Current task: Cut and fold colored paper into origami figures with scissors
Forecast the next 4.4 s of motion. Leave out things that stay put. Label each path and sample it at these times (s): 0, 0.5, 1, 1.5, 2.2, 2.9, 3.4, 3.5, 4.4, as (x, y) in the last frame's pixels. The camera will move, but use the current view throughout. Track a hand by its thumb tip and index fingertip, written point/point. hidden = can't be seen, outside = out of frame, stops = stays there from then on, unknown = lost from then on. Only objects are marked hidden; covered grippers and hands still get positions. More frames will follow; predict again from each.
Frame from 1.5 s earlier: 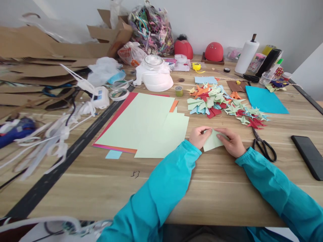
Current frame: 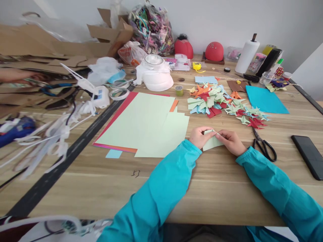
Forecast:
right hand: (216, 135)/(214, 139) (216, 135)/(216, 142) (215, 136)/(217, 142) (215, 136)/(218, 143) (215, 136)/(217, 142) (216, 136)/(217, 143) (216, 138)/(217, 144) (217, 137)/(218, 144) (216, 136)/(229, 146)

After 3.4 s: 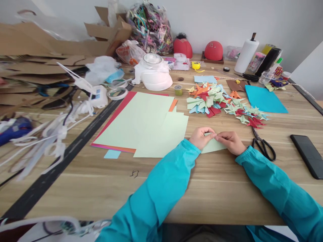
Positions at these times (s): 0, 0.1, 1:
right hand: (215, 137)/(217, 144) (216, 137)/(217, 143) (216, 136)/(228, 146)

